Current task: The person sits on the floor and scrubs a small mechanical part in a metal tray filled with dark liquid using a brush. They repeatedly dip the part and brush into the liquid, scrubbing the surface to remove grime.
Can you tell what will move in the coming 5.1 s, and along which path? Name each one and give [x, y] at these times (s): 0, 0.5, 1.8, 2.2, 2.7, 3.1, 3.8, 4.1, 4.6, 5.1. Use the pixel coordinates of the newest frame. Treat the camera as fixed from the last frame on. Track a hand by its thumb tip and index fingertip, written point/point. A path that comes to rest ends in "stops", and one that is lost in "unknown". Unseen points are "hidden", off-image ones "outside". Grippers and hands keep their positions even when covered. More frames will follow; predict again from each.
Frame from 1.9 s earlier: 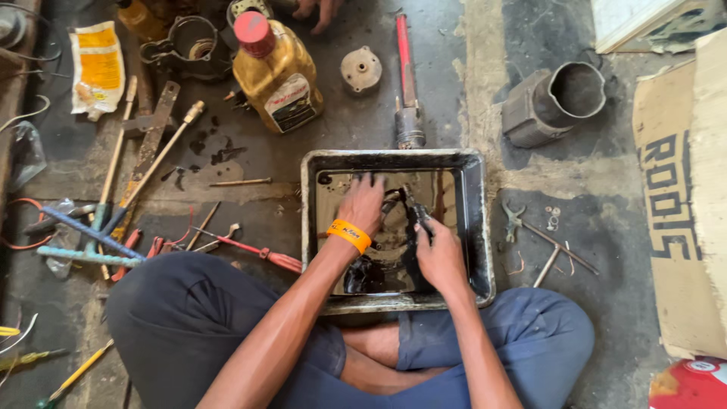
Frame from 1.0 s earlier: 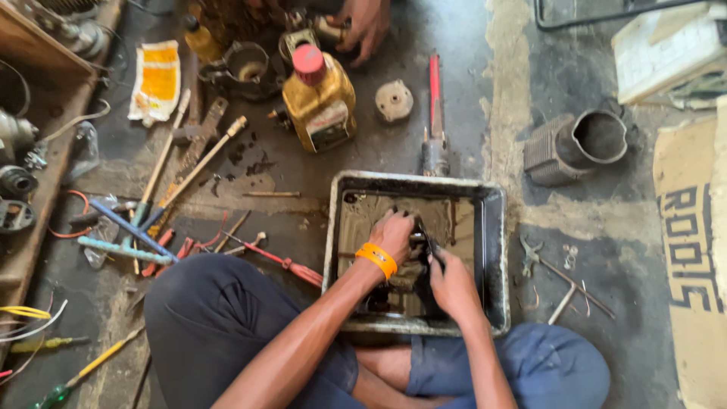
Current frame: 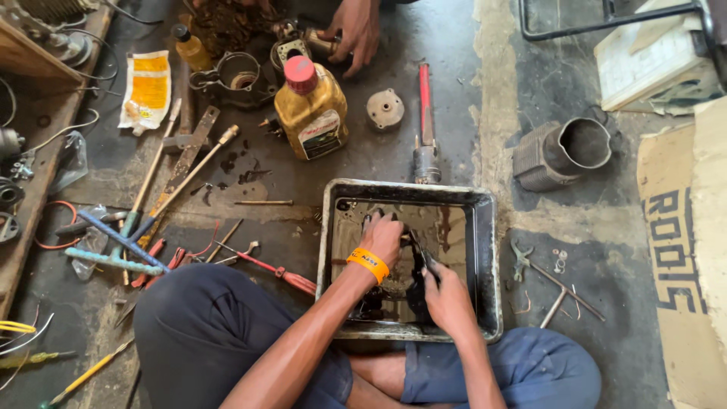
dark cleaning brush: [424, 258] [423, 247] [421, 246] [419, 256] [424, 236] [413, 261] [421, 238] [410, 255] [439, 243] [429, 243]
small cylindrical metal gear: [404, 236] [407, 233] [403, 228] [405, 228] [409, 221] [400, 235] [409, 226] [409, 236] [413, 226] [408, 224]
left hand: [395, 243]/[396, 234] [393, 243]/[395, 238] [393, 231]/[399, 226] [393, 234]/[398, 217] [392, 235]/[404, 216] [391, 230]/[399, 215] [390, 234]/[393, 198] [390, 234]/[393, 198] [397, 237]/[405, 213] [399, 235]/[405, 215]
right hand: [428, 268]/[427, 262] [427, 263]/[426, 262] [425, 262]/[426, 258] [427, 269]/[428, 265] [425, 255]/[425, 253] [420, 265]/[422, 260] [422, 259]/[422, 261] [417, 268]/[416, 267] [442, 256]/[442, 254] [432, 258]/[431, 256]

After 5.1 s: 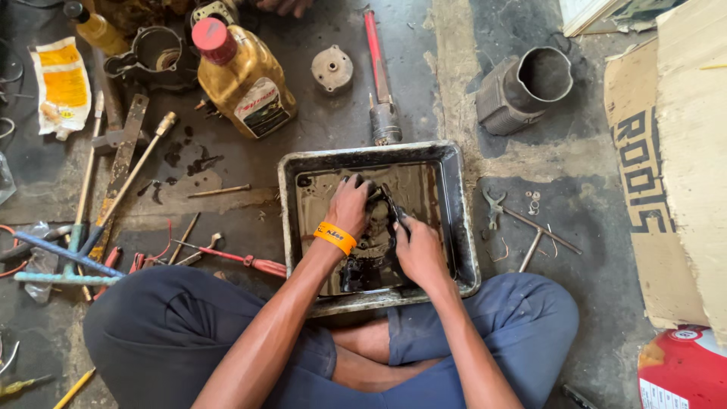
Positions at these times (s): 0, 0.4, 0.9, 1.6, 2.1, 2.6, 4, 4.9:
dark cleaning brush: [396, 211] [395, 218] [404, 211] [390, 221] [395, 216] [390, 225] stops
small cylindrical metal gear: [375, 194] [374, 202] [379, 211] [372, 211] [374, 206] [369, 211] [373, 207] [375, 212]
left hand: [367, 207]/[371, 186] [374, 210]/[366, 186] [371, 212]/[371, 196] [356, 209]/[356, 203] [353, 209]/[354, 206] [360, 211]/[357, 206] [367, 214]/[363, 205] [362, 219]/[362, 209]
right hand: [401, 227]/[400, 224] [398, 225]/[398, 223] [408, 222]/[411, 217] [398, 234]/[398, 227] [398, 236]/[398, 235] [397, 238]/[398, 238] [396, 240]/[399, 236] [395, 243]/[397, 244]

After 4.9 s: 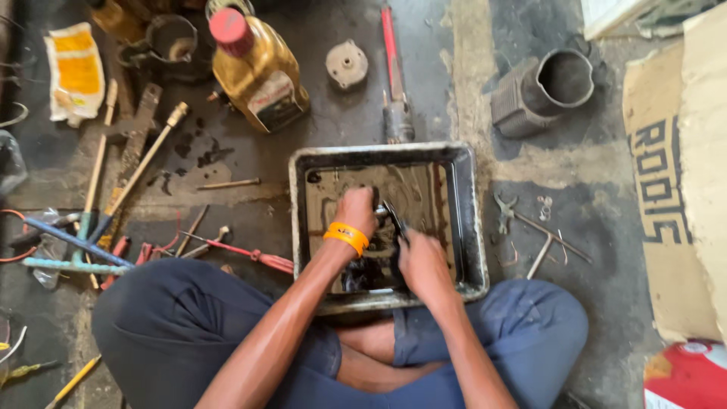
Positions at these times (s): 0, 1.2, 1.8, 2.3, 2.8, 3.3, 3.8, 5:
dark cleaning brush: [396, 222] [394, 221] [394, 225] [409, 229] [402, 229] [405, 232] [423, 212] [411, 216]
small cylindrical metal gear: [381, 210] [381, 212] [379, 211] [383, 224] [386, 218] [386, 220] [374, 210] [341, 233]
left hand: [367, 217]/[368, 207] [367, 216]/[369, 214] [367, 218]/[370, 214] [369, 219]/[369, 216] [375, 215]/[378, 215] [375, 220]/[377, 216] [367, 209]/[369, 200] [348, 224]/[344, 219]
right hand: [400, 243]/[402, 244] [403, 244]/[407, 240] [402, 247]/[407, 239] [417, 242]/[418, 236] [412, 247]/[413, 247] [413, 252]/[414, 251] [425, 224]/[420, 227] [420, 230]/[419, 225]

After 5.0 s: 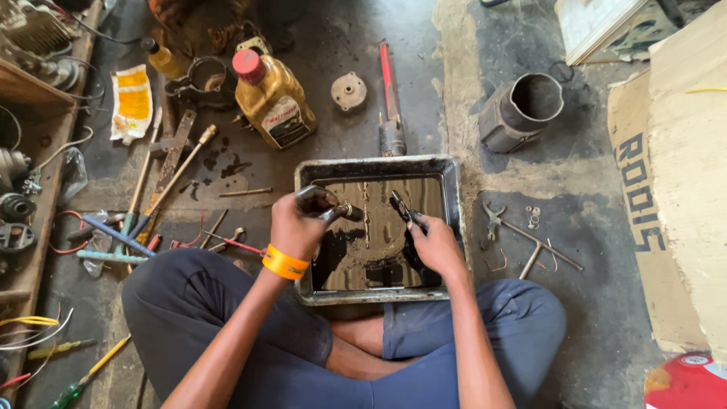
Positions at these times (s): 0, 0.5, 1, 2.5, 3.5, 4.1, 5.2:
small cylindrical metal gear: [332, 212] [345, 219] [335, 222] [270, 169] [262, 166] stops
dark greasy mechanical part: hidden hidden hidden hidden [365, 217] [355, 197] [373, 209]
left hand: [341, 208]/[337, 204] [351, 218]/[347, 207] [355, 219]/[353, 210] [282, 193]/[283, 191] [366, 227]/[363, 215] [352, 219]/[361, 203] [367, 221]/[369, 194]

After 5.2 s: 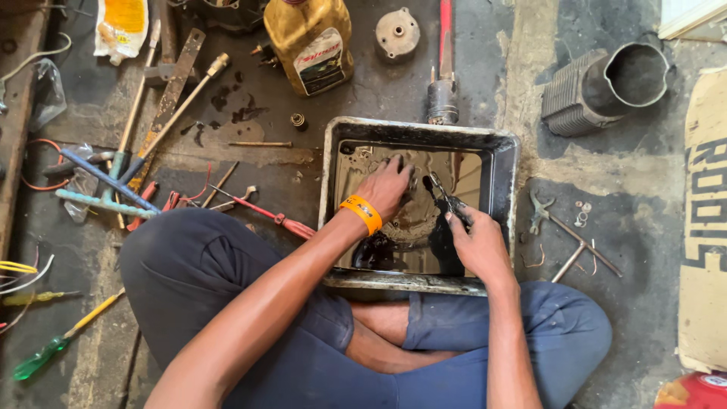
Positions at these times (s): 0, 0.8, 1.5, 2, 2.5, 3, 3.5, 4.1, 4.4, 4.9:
dark cleaning brush: [449, 201] [446, 203] [437, 204] [429, 199] [421, 202] [418, 207] [420, 212] [426, 196] [427, 197] [425, 210]
left hand: [401, 196]/[408, 167] [407, 203]/[404, 161] [404, 199]/[414, 161] [395, 189]/[407, 152] [397, 189]/[401, 151] [394, 190]/[400, 146] [396, 188]/[397, 142] [400, 194]/[407, 150] stops
right hand: [452, 216]/[456, 210] [450, 217]/[453, 213] [444, 218]/[448, 215] [435, 214]/[437, 209] [427, 217]/[427, 213] [426, 219]/[424, 215] [426, 226]/[427, 224] [430, 218]/[432, 216] stops

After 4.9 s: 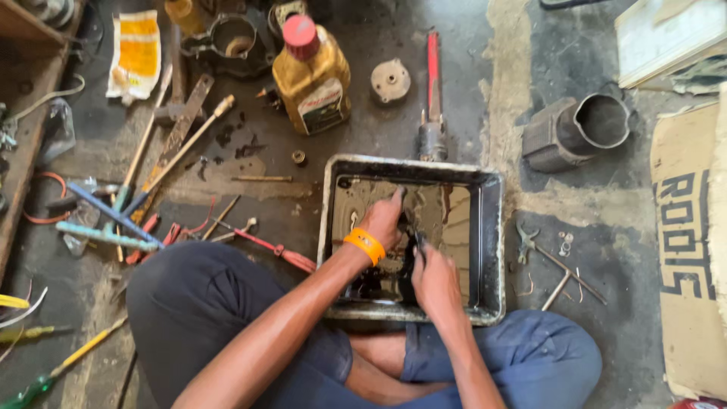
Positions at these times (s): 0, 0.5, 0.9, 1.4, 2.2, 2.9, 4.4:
dark greasy mechanical part: [404, 217] [400, 215] [401, 215] [401, 207] stops
left hand: [391, 222]/[396, 181] [391, 223]/[396, 185] [390, 217]/[395, 184] [397, 219]/[400, 191] [391, 212]/[390, 183] [394, 212]/[395, 188] [399, 210]/[393, 200]

